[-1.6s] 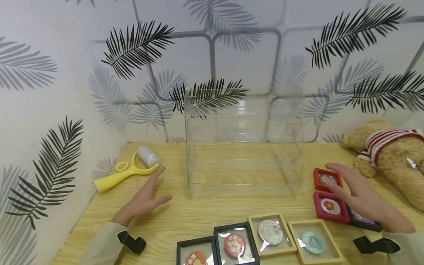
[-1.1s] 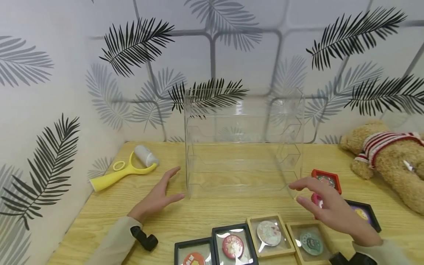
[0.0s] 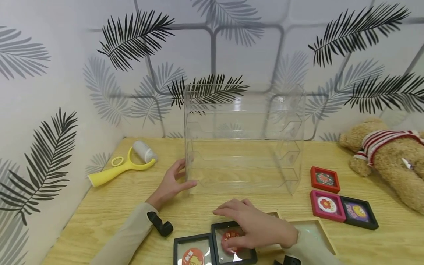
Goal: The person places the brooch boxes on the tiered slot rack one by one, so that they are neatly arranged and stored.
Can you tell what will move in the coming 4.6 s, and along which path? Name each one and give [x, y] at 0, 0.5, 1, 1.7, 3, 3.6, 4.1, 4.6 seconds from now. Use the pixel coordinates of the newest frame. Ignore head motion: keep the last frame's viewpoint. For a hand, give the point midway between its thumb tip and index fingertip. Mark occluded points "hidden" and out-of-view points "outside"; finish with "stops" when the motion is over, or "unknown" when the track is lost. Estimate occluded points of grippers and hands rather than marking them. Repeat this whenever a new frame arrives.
black brooch box with orange thumbs-up badge: [194, 255] [194, 255] [194, 256] [186, 256] [206, 200] [224, 138] [232, 94] [227, 78]
right hand: [218, 221] [206, 237] [204, 243] [194, 244] [218, 182] [238, 130] [245, 90] [241, 75]

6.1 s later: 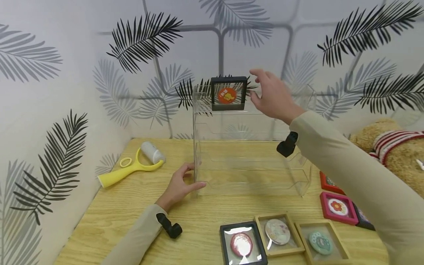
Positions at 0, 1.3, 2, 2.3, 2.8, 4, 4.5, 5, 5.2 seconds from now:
black brooch box with red star badge: [242, 244] [242, 244] [242, 244] [242, 244] [242, 244] [241, 231] [250, 232] [248, 201] [251, 180]
right hand: [249, 86] [250, 187] [251, 222] [248, 228] [244, 231] [244, 219] [255, 200] [255, 175] [259, 161]

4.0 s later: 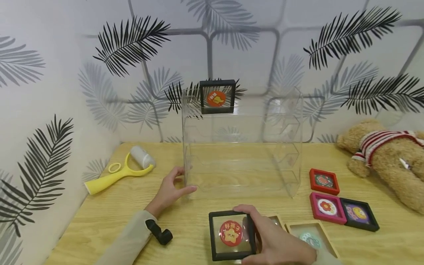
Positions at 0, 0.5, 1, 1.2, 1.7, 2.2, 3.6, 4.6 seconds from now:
black brooch box with red star badge: [232, 235] [241, 235] [238, 204] [241, 183] [257, 140] [266, 95] [261, 94] [261, 95]
right hand: [235, 222] [246, 202] [245, 178] [249, 163] [265, 128] [275, 91] [266, 89] [272, 124]

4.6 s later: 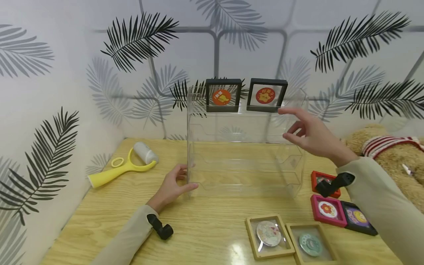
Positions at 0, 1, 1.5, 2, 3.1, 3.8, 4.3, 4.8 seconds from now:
tan brooch box with pale illustrated badge: [270, 236] [270, 236] [270, 236] [270, 236] [268, 212] [246, 220] [227, 195] [231, 130]
right hand: [276, 125] [268, 205] [269, 220] [269, 225] [267, 204] [251, 197] [237, 180] [238, 123]

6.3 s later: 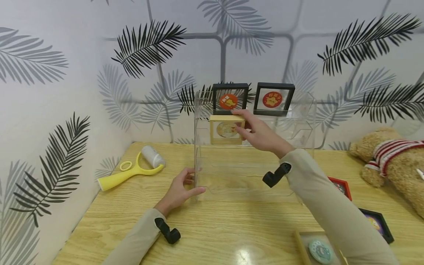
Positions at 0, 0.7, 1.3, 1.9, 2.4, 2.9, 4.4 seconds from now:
right hand: [233, 121] [244, 124] [269, 153] [284, 191] [305, 220] [318, 237] unknown

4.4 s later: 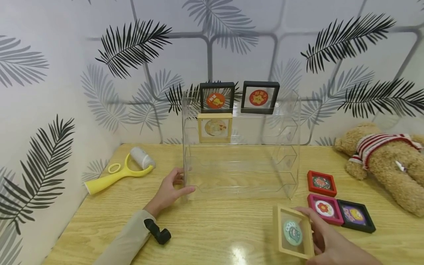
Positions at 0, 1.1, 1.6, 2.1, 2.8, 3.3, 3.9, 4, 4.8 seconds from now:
tan brooch box with teal badge: hidden [266, 192] [261, 156] [262, 127] [257, 119] [252, 127] stops

